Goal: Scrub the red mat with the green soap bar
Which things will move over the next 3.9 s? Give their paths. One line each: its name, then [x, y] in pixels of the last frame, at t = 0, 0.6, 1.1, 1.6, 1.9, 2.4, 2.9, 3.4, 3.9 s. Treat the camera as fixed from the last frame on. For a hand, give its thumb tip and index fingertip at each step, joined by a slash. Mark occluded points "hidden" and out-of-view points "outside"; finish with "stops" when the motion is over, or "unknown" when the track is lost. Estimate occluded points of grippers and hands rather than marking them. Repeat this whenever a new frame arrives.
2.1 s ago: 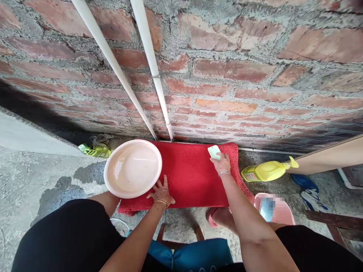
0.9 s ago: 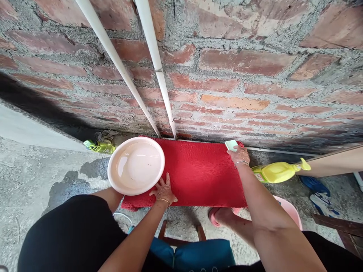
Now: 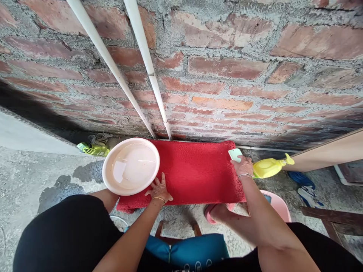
pale green soap bar: [235, 155] [237, 157] [221, 152] [227, 157] [183, 155] [201, 156] [177, 150] [165, 157] [182, 159]
right hand: [232, 161]/[237, 157] [233, 163]/[238, 159] [220, 158]/[223, 154] [223, 163]/[229, 158] [183, 163]/[184, 157] [198, 162]/[202, 156] [178, 157]/[180, 151] [166, 165]/[167, 158] [182, 167]/[185, 160]

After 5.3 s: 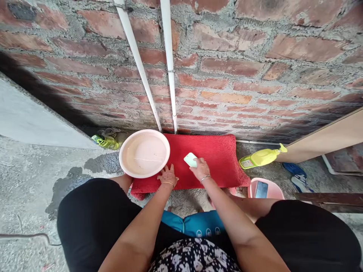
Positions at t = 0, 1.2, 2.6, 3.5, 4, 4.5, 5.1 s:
pale green soap bar: [191, 160] [222, 164] [202, 185] [224, 179] [231, 183] [239, 186] [181, 161]
left hand: [178, 178]/[172, 164] [176, 175]/[173, 165] [175, 169]/[176, 168] [176, 168]/[176, 167] [178, 169]/[177, 168] [176, 171]/[174, 170] [168, 185]/[162, 172]
right hand: [193, 167]/[195, 160] [219, 170]/[225, 165] [209, 193]/[203, 182] [222, 184]/[217, 174] unknown

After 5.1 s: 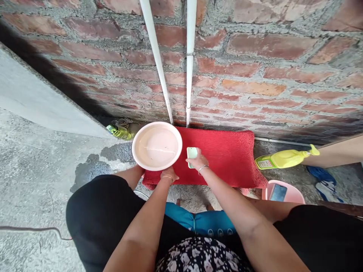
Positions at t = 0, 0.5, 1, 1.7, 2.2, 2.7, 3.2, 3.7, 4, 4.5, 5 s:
pale green soap bar: [192, 156] [185, 150] [234, 156] [215, 159] [222, 163] [237, 163] [224, 156] [256, 163] [220, 152] [214, 151] [240, 152]
left hand: [178, 179]/[172, 165] [177, 180]/[173, 164] [179, 176]/[176, 166] [189, 177]/[181, 157] unknown
right hand: [188, 160]/[196, 149] [176, 159]/[183, 148] [229, 162]/[236, 153] [214, 168]/[216, 157] [222, 171]/[225, 162] [235, 171]/[241, 164] [221, 163]/[226, 156] [245, 164]/[253, 161] [220, 161]/[222, 153] [212, 159]/[215, 151] [235, 155]/[244, 153]

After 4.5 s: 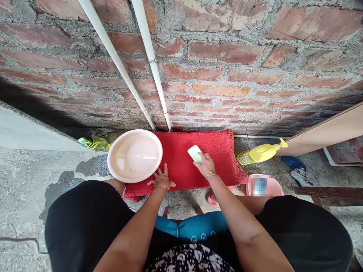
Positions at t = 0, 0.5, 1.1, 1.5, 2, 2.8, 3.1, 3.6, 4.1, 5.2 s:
pale green soap bar: [196, 154] [221, 152] [203, 144] [190, 166] [204, 167] [227, 169] [201, 177] [229, 175] [235, 184] [242, 175]
right hand: [195, 162]/[198, 153] [216, 156]/[225, 153] [201, 152]/[205, 145] [193, 173]/[196, 164] unknown

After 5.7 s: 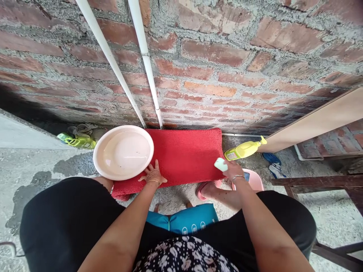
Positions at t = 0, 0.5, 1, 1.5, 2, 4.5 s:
pale green soap bar: [221, 165] [196, 160] [183, 157] [220, 158] [187, 150] [215, 155]
right hand: [225, 172]/[223, 164] [200, 168]/[198, 160] [186, 165]/[185, 157] [220, 164]/[223, 158] [189, 158]/[190, 151] [212, 160]/[217, 155]

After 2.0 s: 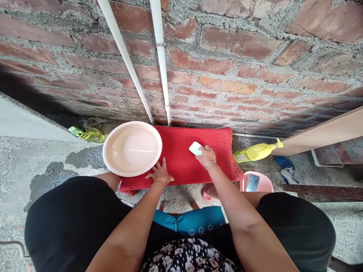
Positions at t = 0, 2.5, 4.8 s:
pale green soap bar: [196, 149] [225, 156] [209, 169]
right hand: [197, 157]/[198, 150] [221, 161]/[227, 156] [198, 181]/[204, 170]

